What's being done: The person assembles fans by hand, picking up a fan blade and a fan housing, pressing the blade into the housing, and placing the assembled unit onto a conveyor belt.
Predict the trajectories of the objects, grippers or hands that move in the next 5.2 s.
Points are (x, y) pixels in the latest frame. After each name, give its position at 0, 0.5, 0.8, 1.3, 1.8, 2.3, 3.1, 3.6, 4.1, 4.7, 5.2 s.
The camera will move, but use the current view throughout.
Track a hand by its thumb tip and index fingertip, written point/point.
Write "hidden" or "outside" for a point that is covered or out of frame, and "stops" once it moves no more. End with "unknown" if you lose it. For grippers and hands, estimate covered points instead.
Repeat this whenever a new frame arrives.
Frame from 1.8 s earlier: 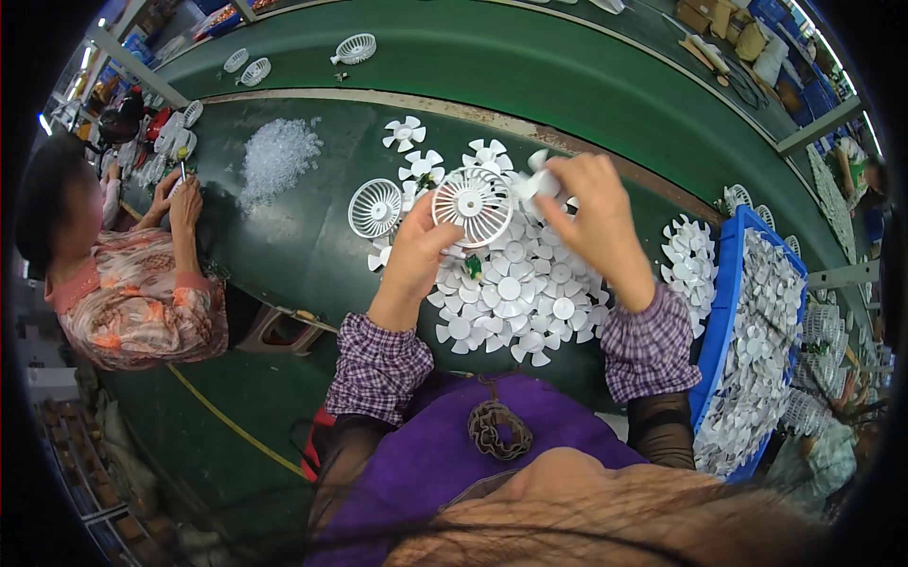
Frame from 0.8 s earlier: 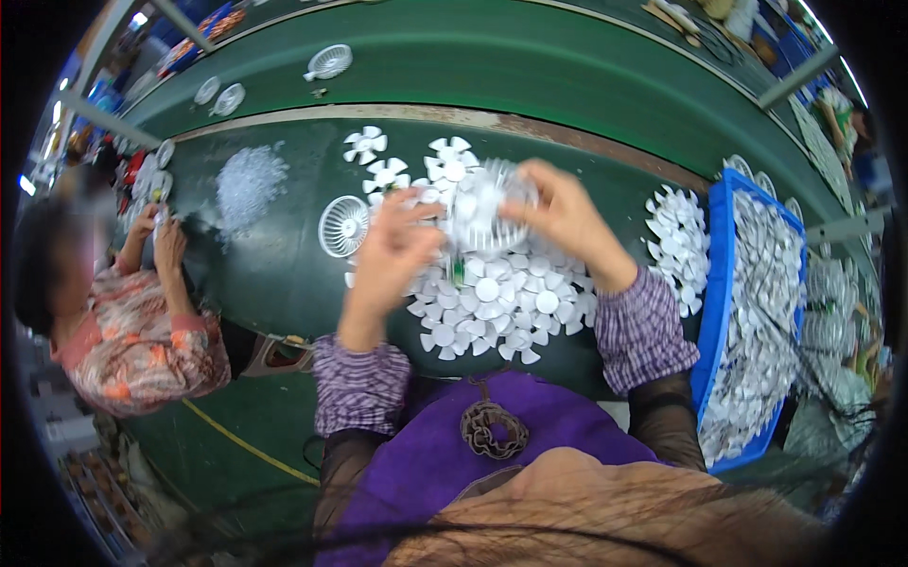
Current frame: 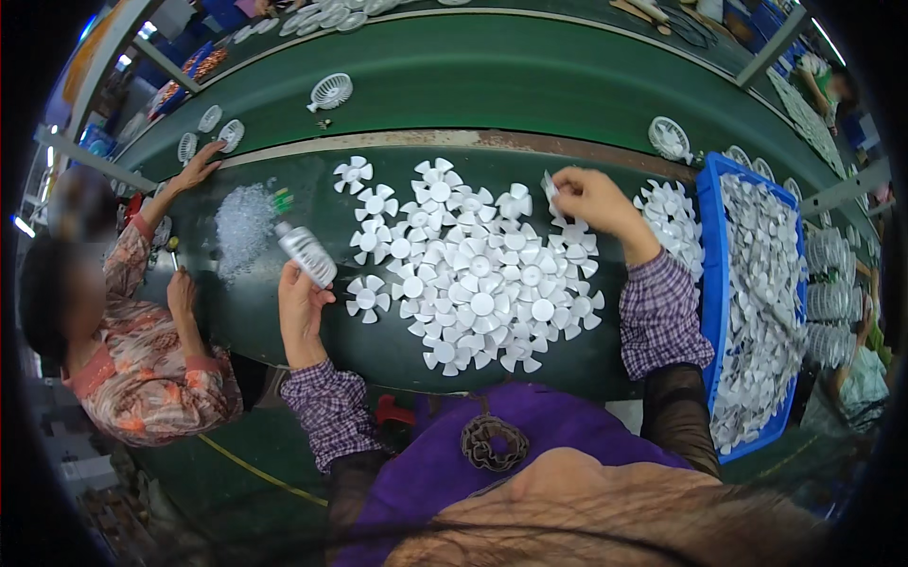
white round fan housing: (308, 255) (374, 231) (402, 241) (455, 224) (452, 256) (537, 161) (620, 114) stops
white fan blade: (552, 194) (568, 192) (576, 193) (462, 228) (454, 256) (536, 161) (620, 115) stops
white round fan housing: (331, 92) (331, 92) (331, 92) (331, 92) (331, 92) (331, 92) (417, 76) (360, 109) (484, 172) (517, 183) (512, 211)
white fan blade: hidden hidden hidden hidden hidden hidden (523, 203) (561, 184) (527, 189) (512, 183) (510, 200)
left hand: (313, 266)/(312, 254) (371, 250)/(369, 224) (403, 245)/(399, 223) (455, 255)/(445, 207) (461, 254)/(449, 224) (438, 235)/(440, 219) (412, 85)/(408, 99) (338, 137)/(344, 136) (452, 196)/(457, 166) (510, 192)/(498, 162) (515, 211)/(501, 188)
right hand: (559, 200)/(553, 189) (570, 195)/(572, 174) (583, 200)/(589, 183) (472, 243)/(469, 214) (481, 255)/(475, 209) (552, 174)/(557, 153) (528, 212)/(527, 197) (578, 177)/(577, 164) (536, 203)/(542, 171) (540, 195)/(544, 169) (528, 203)/(524, 189)

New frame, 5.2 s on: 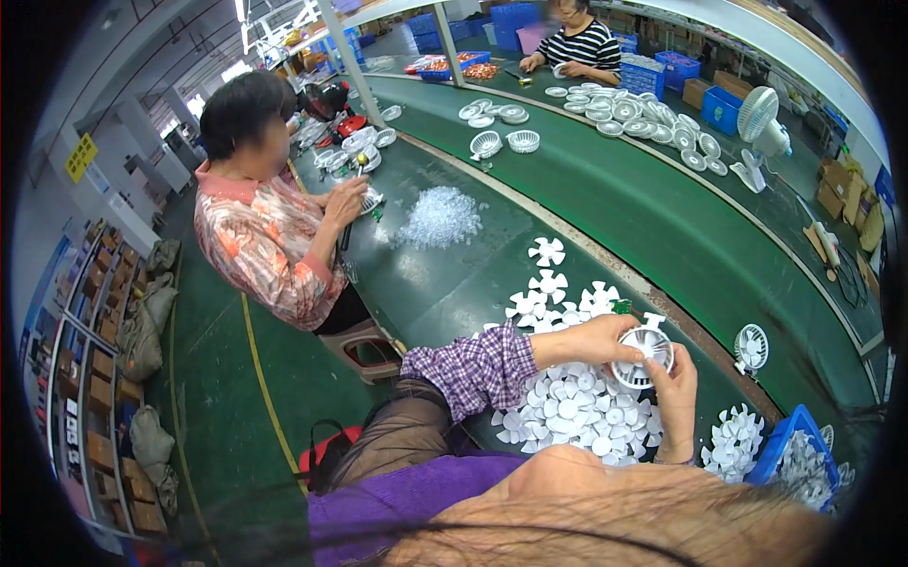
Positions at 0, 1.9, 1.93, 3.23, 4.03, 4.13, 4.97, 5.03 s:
white round fan housing: (641, 356) (806, 360) stops
white fan blade: (643, 352) (806, 362) stops
white round fan housing: (485, 145) (485, 145) (485, 145) (485, 145) (553, 172) (551, 171) (617, 232) (619, 239)
white fan blade: hidden (705, 379) (704, 379) (713, 377) hidden hidden (612, 255) (613, 258)
left hand: (642, 359)/(643, 338) (502, 280)/(502, 282) (504, 279)/(502, 281) (493, 285)/(496, 291) (545, 182)/(541, 184) (550, 184)/(551, 186) (595, 259)/(614, 232) (598, 268)/(619, 237)
right hand: (653, 361)/(657, 349) (695, 382)/(702, 373) (701, 381)/(708, 370) (695, 380)/(711, 377) (705, 400)/(715, 399) (704, 398)/(713, 397) (618, 269)/(634, 244) (614, 267)/(628, 242)

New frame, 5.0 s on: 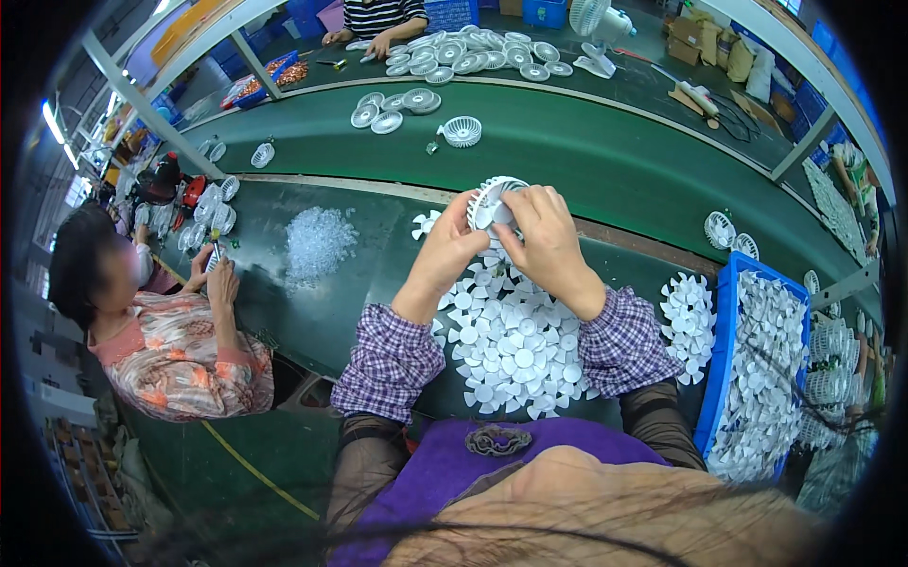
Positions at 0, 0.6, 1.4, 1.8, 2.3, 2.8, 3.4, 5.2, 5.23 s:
white round fan housing: (499, 207) (533, 246) (680, 221) (680, 221) (680, 221) (680, 221) (680, 221) hidden hidden
white fan blade: (495, 211) (529, 249) (680, 223) (680, 223) (680, 223) (680, 223) (680, 223) hidden hidden
white round fan housing: (461, 132) (461, 132) (486, 143) (403, 197) (458, 257) (503, 251) (517, 276) (638, 252) (638, 252)
white fan blade: hidden hidden hidden (550, 247) (579, 251) (510, 251) (514, 278) (638, 254) (638, 254)
black smartphone: hidden hidden hidden hidden hidden hidden hidden (589, 92) (565, 142)
left hand: (489, 235)/(494, 194) (533, 246)/(530, 225) (484, 150)/(483, 156) (409, 198)/(415, 188) (454, 259)/(459, 241) (509, 257)/(499, 233) (514, 275)/(505, 253) (374, 327)/(379, 301) (388, 323)/(390, 287)
right hand: (503, 227)/(508, 200) (545, 250)/(549, 223) (525, 254)/(527, 242) (565, 246)/(568, 246) (584, 262)/(584, 243) (514, 267)/(514, 239) (522, 278)/(530, 264) (667, 182)/(658, 169) (652, 217)/(641, 204)

